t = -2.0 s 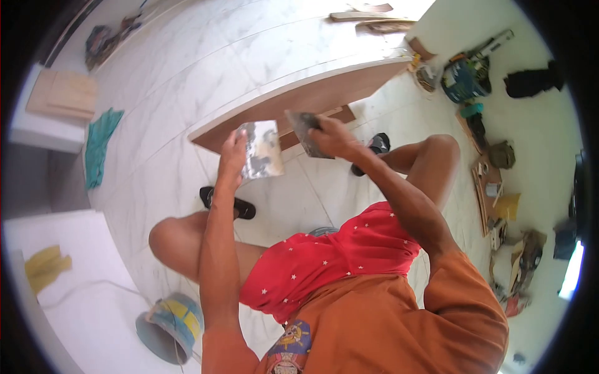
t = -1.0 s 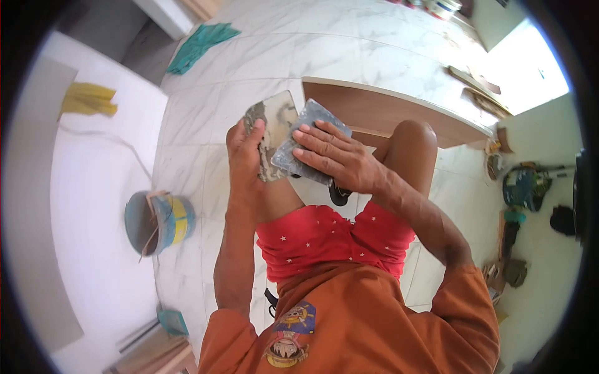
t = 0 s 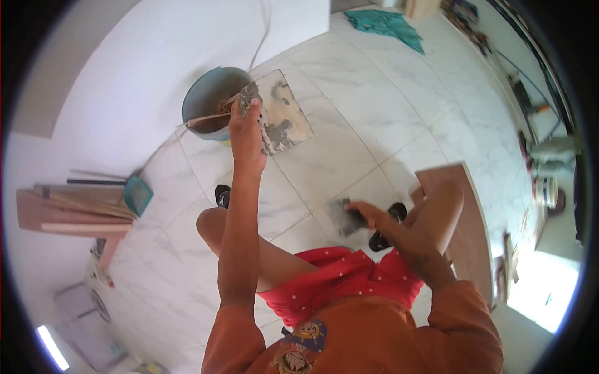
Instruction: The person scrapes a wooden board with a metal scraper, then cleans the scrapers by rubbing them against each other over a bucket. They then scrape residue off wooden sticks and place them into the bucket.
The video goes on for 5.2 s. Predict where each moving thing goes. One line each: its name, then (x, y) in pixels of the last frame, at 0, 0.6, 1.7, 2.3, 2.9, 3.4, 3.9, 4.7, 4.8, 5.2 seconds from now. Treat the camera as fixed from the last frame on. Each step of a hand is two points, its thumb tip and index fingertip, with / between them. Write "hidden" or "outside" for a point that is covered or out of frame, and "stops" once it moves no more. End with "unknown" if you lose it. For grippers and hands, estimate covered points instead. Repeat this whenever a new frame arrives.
putty-stained metal scraper: (276, 114) (243, 110) (188, 81) (224, 103) (212, 80) stops
dark metal scraper: (347, 216) (353, 244) (310, 135) (260, 79) (241, 68) (236, 68) (248, 62) (243, 57) (243, 60) (239, 61)
blue pail with yellow label: hidden (338, 246) hidden hidden hidden hidden (270, 165) stops
left hand: (256, 101)/(254, 92) (227, 98)/(227, 103) (182, 74)/(178, 74) (214, 98)/(219, 92) (203, 73)/(204, 73) (202, 70)/(199, 72) (206, 67)/(197, 66) stops
right hand: (345, 207)/(342, 210) (347, 236)/(347, 244) (308, 122)/(306, 131) (265, 79)/(261, 82) (250, 79)/(229, 64) (243, 79)/(228, 66) (246, 75)/(255, 76) (237, 70)/(249, 77) (238, 73)/(252, 78) (230, 71)/(247, 79)

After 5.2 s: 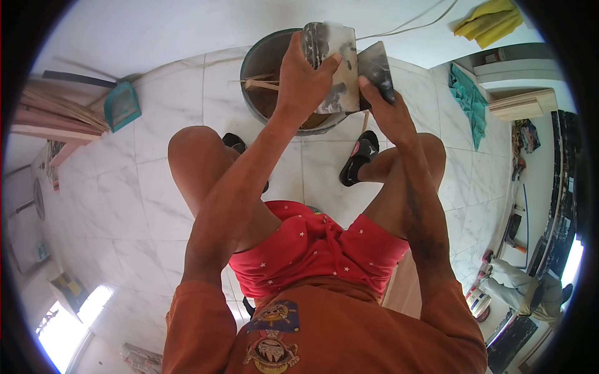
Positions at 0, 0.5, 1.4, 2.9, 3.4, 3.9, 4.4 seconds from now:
putty-stained metal scraper: (332, 68) (325, 63) (325, 68) (329, 78) (328, 81) (306, 70) (316, 75)
dark metal scraper: (375, 75) (371, 81) (365, 83) (358, 105) (358, 111) (363, 84) (351, 81)
left hand: (338, 56)/(322, 39) (331, 52)/(314, 37) (332, 58)/(315, 43) (333, 70)/(317, 51) (334, 72)/(320, 54) (303, 54)/(299, 53) (314, 58)/(311, 55)
right hand: (360, 81)/(361, 98) (361, 87)/(363, 99) (355, 82)/(355, 94) (348, 104)/(352, 114) (345, 106)/(350, 114) (357, 97)/(356, 91) (353, 101)/(342, 52)

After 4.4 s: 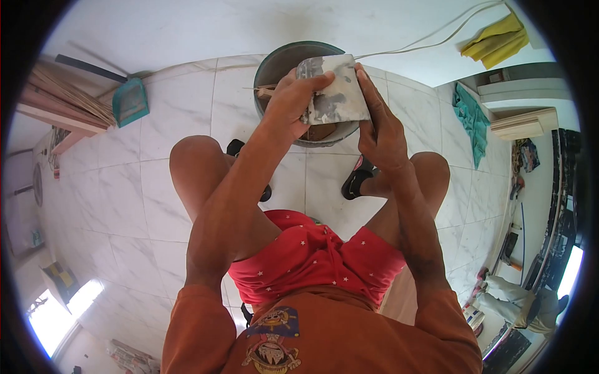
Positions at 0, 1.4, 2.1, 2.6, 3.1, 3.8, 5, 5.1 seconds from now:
putty-stained metal scraper: (332, 90) (318, 89) (325, 92) (308, 86) (306, 89) (305, 94) (316, 118) (311, 114)
dark metal scraper: (366, 98) (385, 104) (390, 107) (387, 106) (333, 140) (324, 140) (337, 106) (329, 123)
left hand: (332, 73)/(328, 70) (315, 73)/(313, 67) (319, 75)/(321, 78) (300, 64)/(290, 57) (294, 64)/(284, 52) (296, 68)/(289, 60) (305, 87)/(308, 85) (303, 85)/(305, 82)
right hand: (366, 118)/(360, 70) (396, 106)/(388, 105) (376, 127)/(377, 90) (393, 141)/(382, 106) (356, 165)/(335, 137) (347, 161)/(327, 135) (339, 135)/(334, 112) (338, 142)/(329, 120)

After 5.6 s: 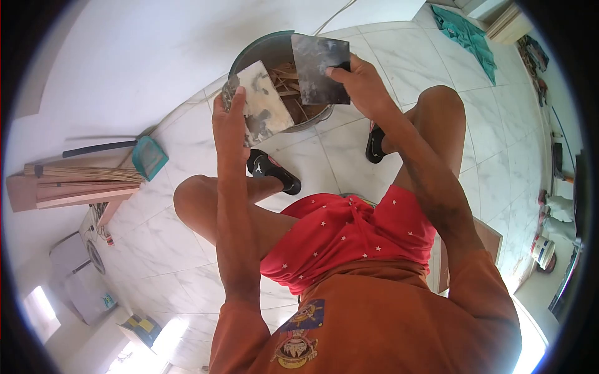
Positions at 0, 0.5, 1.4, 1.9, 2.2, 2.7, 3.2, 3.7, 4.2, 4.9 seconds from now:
putty-stained metal scraper: (256, 103) (242, 96) (260, 99) (256, 101) (257, 92) (270, 106) (269, 98) (265, 104) (245, 97) (233, 106)
dark metal scraper: (321, 70) (313, 72) (253, 84) (252, 86) (246, 112) (285, 51) (322, 69) (316, 95) (301, 92) (283, 95)
left hand: (238, 89)/(241, 87) (250, 93)/(280, 84) (275, 93)/(293, 89) (261, 102)/(279, 106) (257, 98)/(273, 100) (270, 103)/(292, 105) (259, 83)/(268, 93) (254, 84)/(261, 93) (232, 81)/(231, 88) (230, 90)/(217, 86)
right hand: (329, 73)/(323, 61) (322, 70)/(318, 59) (278, 114)/(257, 83) (279, 118)/(261, 84) (280, 130)/(254, 107) (304, 73)/(294, 48) (330, 48)/(319, 55) (306, 74)/(309, 86) (316, 106)/(305, 85) (304, 97)/(283, 93)

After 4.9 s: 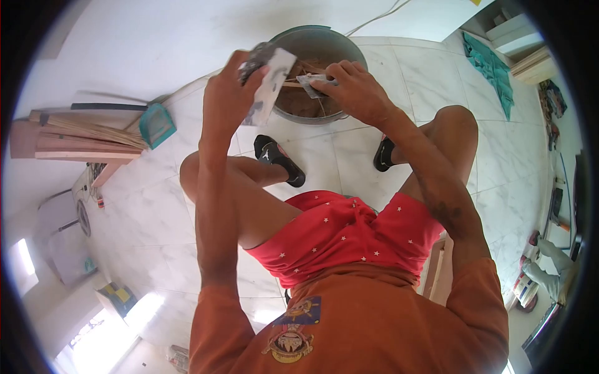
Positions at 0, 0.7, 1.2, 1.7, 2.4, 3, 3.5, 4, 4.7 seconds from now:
putty-stained metal scraper: (266, 84) (273, 73) (294, 65) (294, 66) (288, 77) (278, 76) (324, 105) (323, 105) (313, 95)
dark metal scraper: (314, 85) (348, 74) (346, 78) (344, 77) (349, 75) (358, 72) (323, 61) (293, 82) (283, 74)
left hand: (267, 68)/(254, 62) (279, 57)/(266, 50) (294, 54)/(281, 48) (296, 54)/(283, 49) (289, 59)/(275, 53) (279, 58)/(265, 51) (313, 98)/(315, 81) (279, 94)/(289, 93) (266, 91)/(275, 84)
right hand: (335, 92)/(315, 84) (352, 72)/(354, 63) (349, 55)/(345, 60) (346, 52)/(344, 59) (347, 54)/(350, 56) (363, 52)/(360, 57) (333, 90)/(328, 64) (369, 97)/(367, 82) (378, 116)/(358, 101)

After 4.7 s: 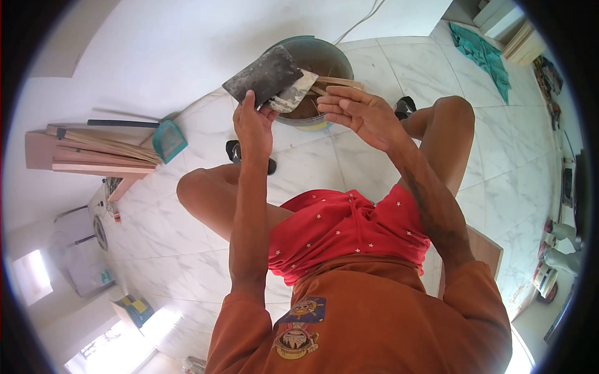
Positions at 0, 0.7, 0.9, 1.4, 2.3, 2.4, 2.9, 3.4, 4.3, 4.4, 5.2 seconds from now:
putty-stained metal scraper: (290, 92) (305, 98) (305, 90) (330, 80) (321, 108) (312, 120) (311, 125) (311, 124) (312, 134) (309, 126) (316, 127)
dark metal scraper: (263, 78) (275, 88) (271, 89) (277, 96) (292, 118) (296, 120) (290, 117) (295, 117) (295, 118) (294, 119) (305, 122)
left hand: (250, 92)/(258, 86) (262, 101)/(272, 97) (258, 101)/(270, 98) (263, 107)/(274, 102) (286, 120)/(283, 118) (288, 120)/(286, 119) (291, 117)/(291, 120) (294, 115)/(297, 120) (293, 116)/(296, 121) (294, 116)/(296, 122) (299, 118)/(305, 126)
right hand: (344, 97)/(327, 90) (300, 114)/(300, 123) (320, 105)/(313, 109) (341, 91)/(332, 87) (336, 117)/(324, 107) (331, 129)/(316, 117) (329, 137)/(314, 126) (325, 132)/(315, 122) (324, 137)/(316, 129) (323, 133)/(315, 126) (330, 135)/(320, 126)

